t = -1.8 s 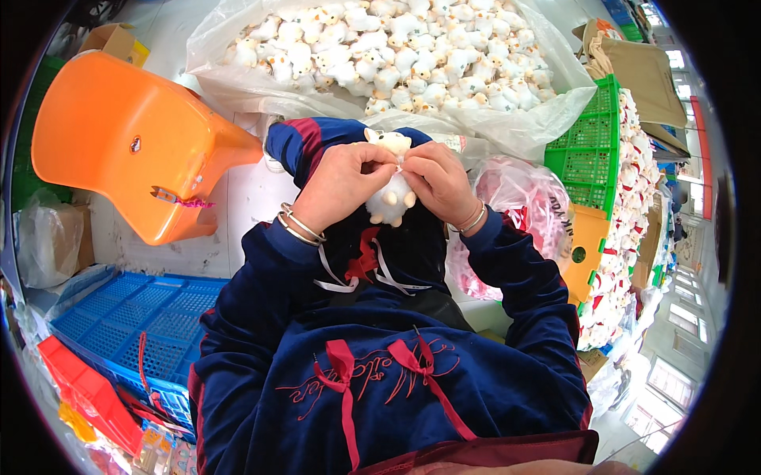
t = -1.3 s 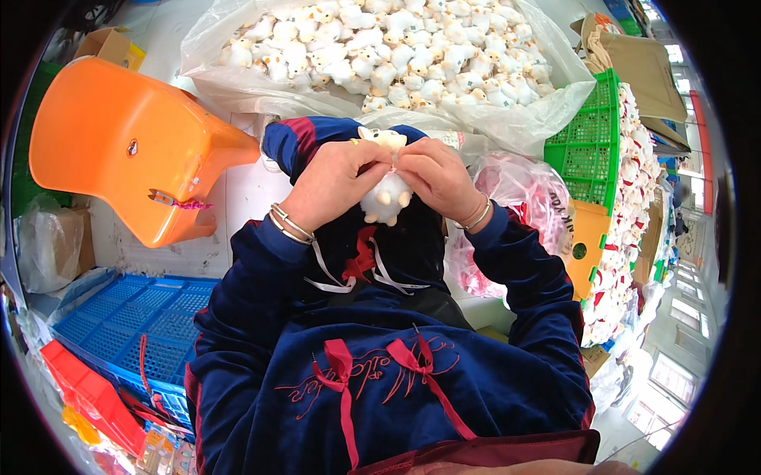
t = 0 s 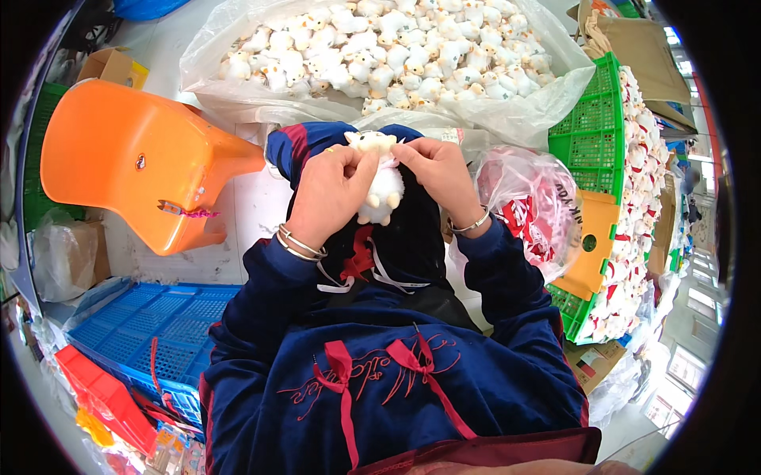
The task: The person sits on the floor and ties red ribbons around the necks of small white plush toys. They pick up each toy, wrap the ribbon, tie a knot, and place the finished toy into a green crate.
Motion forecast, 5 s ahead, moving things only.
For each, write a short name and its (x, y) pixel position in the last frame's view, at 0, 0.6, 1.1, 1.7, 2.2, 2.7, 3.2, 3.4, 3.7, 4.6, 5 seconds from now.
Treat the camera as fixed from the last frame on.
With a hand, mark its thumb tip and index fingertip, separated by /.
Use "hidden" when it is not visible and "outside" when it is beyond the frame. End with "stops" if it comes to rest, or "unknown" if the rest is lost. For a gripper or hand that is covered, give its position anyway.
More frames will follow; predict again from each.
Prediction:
left hand: (374, 163)/(364, 172) (374, 164)/(366, 170) (374, 163)/(365, 169) (371, 158)/(363, 164) (366, 158)/(359, 159) (363, 165)/(361, 178) (381, 161)/(369, 168) (378, 163)/(368, 172) (366, 163)/(367, 179) (365, 186)/(356, 188) (370, 186)/(359, 188)
right hand: (398, 146)/(397, 160) (425, 159)/(414, 176) (406, 174)/(404, 166) (393, 165)/(393, 169) (392, 162)/(394, 171) (405, 153)/(401, 171) (391, 161)/(395, 170) (395, 161)/(398, 173) (397, 160)/(395, 175) (398, 162)/(386, 172) (392, 166)/(384, 165)

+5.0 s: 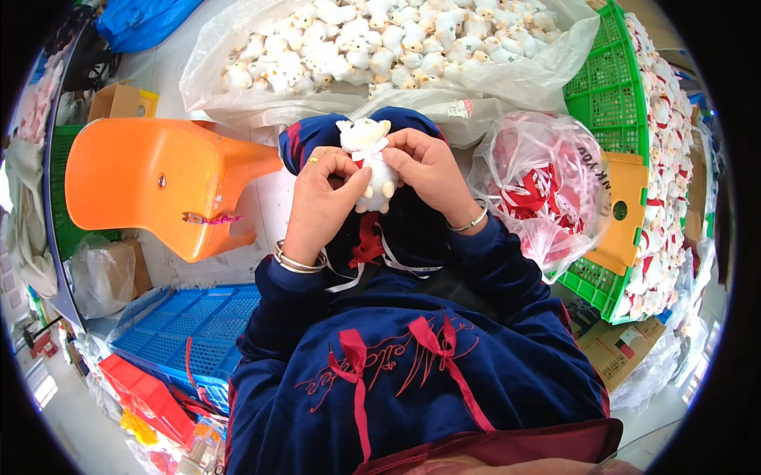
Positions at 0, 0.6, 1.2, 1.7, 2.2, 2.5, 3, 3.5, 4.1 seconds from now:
white plush toy with red cape and ribbon bow: (372, 165) (372, 164) (373, 163) (373, 164) (375, 164) (373, 161) (417, 162) hidden hidden
left hand: (365, 174)/(356, 177) (362, 172)/(356, 170) (364, 180)/(355, 185) (358, 163)/(351, 169) (362, 145)/(354, 152) (374, 171)/(351, 166) (380, 200)/(387, 175) (344, 174)/(351, 161) (371, 199)/(371, 197)
right hand: (386, 150)/(379, 150) (386, 147)/(379, 144) (386, 149)/(384, 148) (391, 144)/(387, 151) (386, 147)/(390, 157) (388, 152)/(392, 158) (412, 170)/(405, 149) (536, 183)/(527, 183) (450, 170)/(451, 168)

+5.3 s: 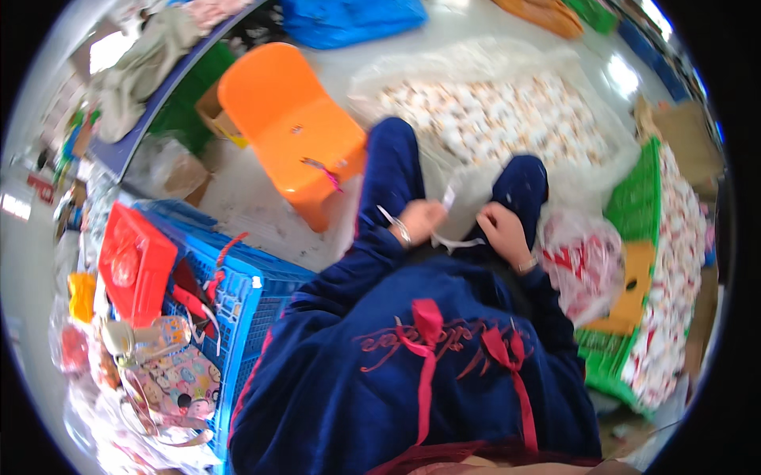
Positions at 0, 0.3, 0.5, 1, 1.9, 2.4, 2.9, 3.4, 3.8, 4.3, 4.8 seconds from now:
red cape with white ribbons: (392, 192) (377, 183) (359, 188) (340, 191) (489, 182) (551, 182) (536, 154) (516, 158) (517, 159) (504, 157) (499, 154)
left hand: (443, 213)/(441, 217) (364, 159)/(373, 170) (336, 167)/(349, 176) (293, 175)/(330, 171) (463, 232)/(466, 205) (386, 189)/(367, 172) (371, 188)/(347, 170) (385, 185)/(365, 164) (385, 180)/(370, 168) (388, 192)/(377, 175) (375, 178)/(357, 162)
right hand: (480, 218)/(483, 217) (473, 228)/(476, 227) (468, 233)/(471, 233) (466, 234)/(470, 235) (453, 221)/(441, 211) (542, 183)/(539, 178) (528, 160)/(523, 157) (512, 165)/(508, 162) (513, 167)/(509, 164) (501, 167)/(495, 162) (498, 165)/(492, 160)

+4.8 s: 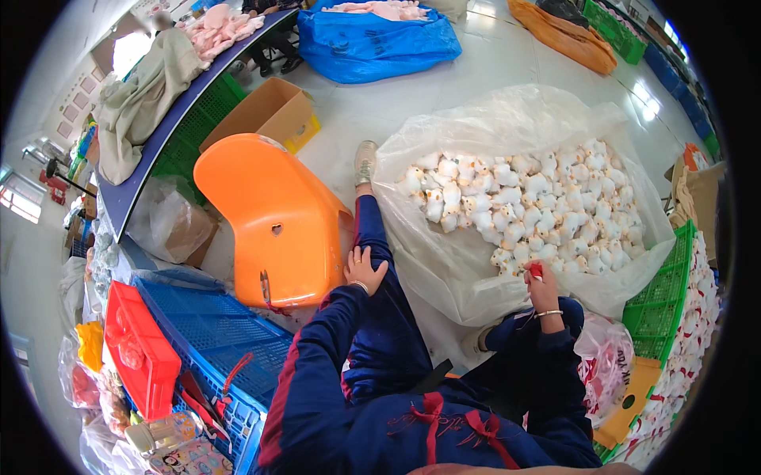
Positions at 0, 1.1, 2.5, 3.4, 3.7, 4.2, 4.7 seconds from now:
red cape with white ribbons: (535, 270) (500, 268) (512, 295) (523, 292) (549, 274) (506, 208) (480, 217)
left hand: (394, 269)/(376, 246) (379, 267)/(370, 242) (334, 253)/(325, 238) (382, 292)/(364, 264) (432, 216)/(416, 185) (453, 211)/(427, 202) (465, 220)/(456, 226)
right hand: (531, 274)/(525, 268) (496, 275)/(496, 274) (509, 299)/(508, 298) (514, 294)/(514, 293) (540, 274)/(537, 277) (497, 206)/(495, 210) (470, 217)/(470, 222)

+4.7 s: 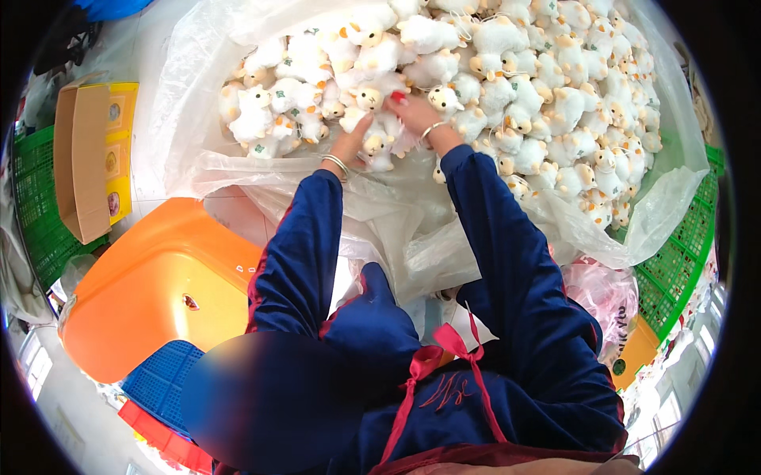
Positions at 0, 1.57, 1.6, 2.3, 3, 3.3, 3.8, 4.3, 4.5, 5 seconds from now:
red cape with white ribbons: (398, 97) (265, 224) (302, 217) (528, 177) (487, 164) (496, 152) (533, 467) (464, 439) (519, 421) (549, 387)
bunch of white plush toys: (371, 116) (199, 322) stops
bunch of white plush toys: hidden hidden hidden (473, 183) (463, 164) (464, 142) (475, 470) (417, 430) (430, 418) (434, 413)
left hand: (373, 116)/(365, 117) (163, 314)/(158, 304) (155, 326)/(148, 316) (447, 147)/(422, 134) (465, 163)/(450, 153) (467, 163)/(442, 132) outside/(426, 466) (397, 435)/(404, 427) (427, 414)/(438, 400) (417, 412)/(425, 402)
right hand: (381, 104)/(385, 107) (242, 232)/(239, 224) (270, 218)/(262, 210) (516, 171)/(510, 179) (475, 160)/(473, 162) (479, 148)/(475, 144) (503, 464)/(516, 454) (449, 439)/(441, 433) (503, 422)/(495, 409) (540, 387)/(528, 380)

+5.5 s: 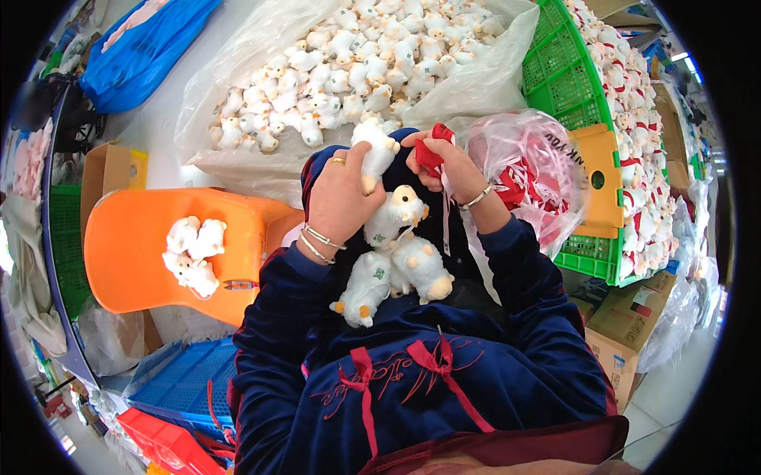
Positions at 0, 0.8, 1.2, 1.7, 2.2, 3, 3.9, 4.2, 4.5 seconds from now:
red cape with white ribbons: (429, 157) (387, 153) (321, 156) (333, 158) (344, 155) (336, 162) (365, 146) (390, 151) (387, 147)
red cape with white ribbons: (442, 133) (415, 117) (438, 104) (407, 180) stops
white plush toy with hanging loop: (373, 151) (348, 175) (349, 204) (349, 204) (349, 204) (349, 204) (375, 173) (359, 154) (363, 154)
left hand: (378, 186)/(365, 147) (364, 171)/(358, 165) (302, 136)/(310, 139) (321, 143)/(335, 157) (338, 157)/(353, 138) (324, 157)/(328, 157) (379, 197)/(375, 148) (364, 152)/(357, 152) (368, 154)/(353, 170)
right hand: (426, 136)/(406, 145) (397, 121)/(369, 138) (415, 106)/(399, 119) (396, 122)/(396, 118) (369, 151)/(367, 143) (362, 145)/(356, 143) (386, 148)/(382, 143) (392, 142)/(391, 142) (394, 134)/(399, 140)

